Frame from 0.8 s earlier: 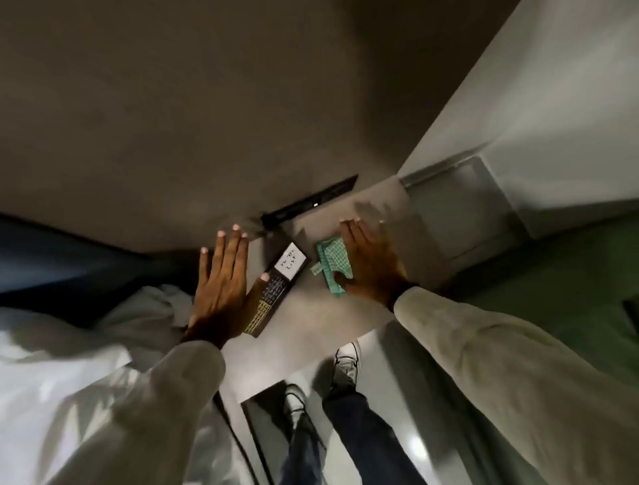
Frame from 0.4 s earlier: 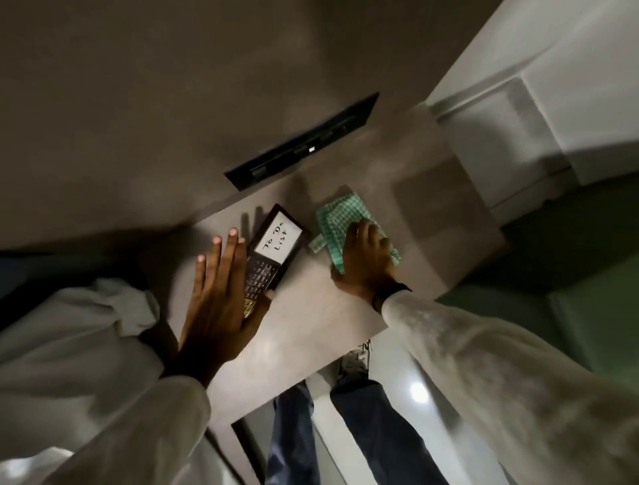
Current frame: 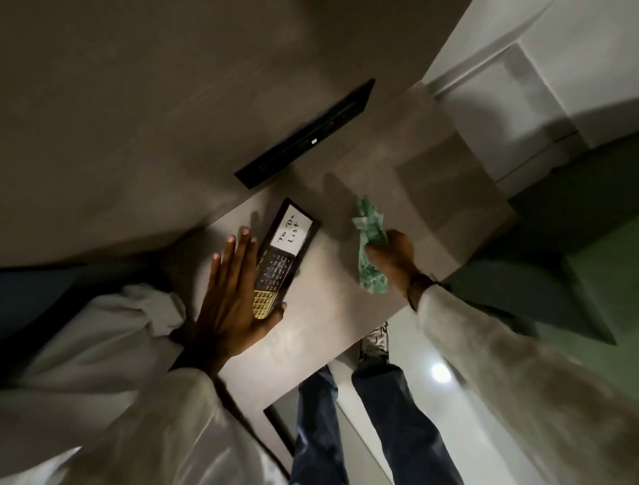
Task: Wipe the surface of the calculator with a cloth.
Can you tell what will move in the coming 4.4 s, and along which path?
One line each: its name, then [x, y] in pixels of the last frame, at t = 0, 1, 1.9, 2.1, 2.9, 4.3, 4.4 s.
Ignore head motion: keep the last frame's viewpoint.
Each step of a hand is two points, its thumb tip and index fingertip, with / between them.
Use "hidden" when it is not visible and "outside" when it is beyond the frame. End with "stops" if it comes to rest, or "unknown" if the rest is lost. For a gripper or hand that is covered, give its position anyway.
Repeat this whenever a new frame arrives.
dark calculator-like calendar with To Do List panel: [280, 259] [282, 261] [279, 257] [279, 256] [278, 254] [276, 247] [277, 247]
green checkered cloth: [371, 246] [288, 270] [286, 259] [292, 258] [285, 253] [284, 246] [281, 248]
left hand: [285, 303]/[251, 239] [285, 321]/[257, 243] [286, 317]/[253, 242] [286, 319]/[252, 241] [288, 313]/[248, 242] [292, 304]/[244, 241] [291, 302]/[244, 240]
right hand: [367, 246]/[371, 243] [280, 281]/[287, 269] [281, 268]/[286, 272] [286, 265]/[290, 271] [284, 265]/[286, 264] [283, 253]/[281, 257] [282, 258]/[281, 261]

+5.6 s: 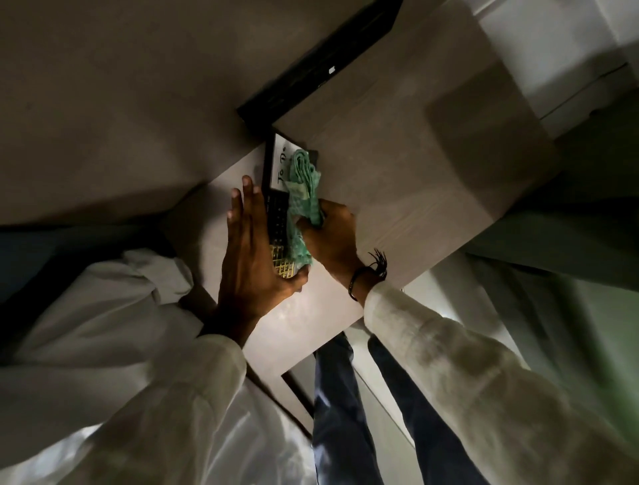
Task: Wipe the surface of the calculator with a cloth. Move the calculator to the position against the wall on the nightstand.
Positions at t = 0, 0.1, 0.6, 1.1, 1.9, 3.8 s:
green checkered cloth: [303, 207] [305, 207] [307, 206] [301, 201] [390, 150] [374, 194]
right hand: [301, 219]/[303, 223] [306, 218]/[307, 225] [305, 216]/[305, 225] [301, 215]/[299, 215] [385, 190]/[385, 147] [330, 142]/[319, 159]

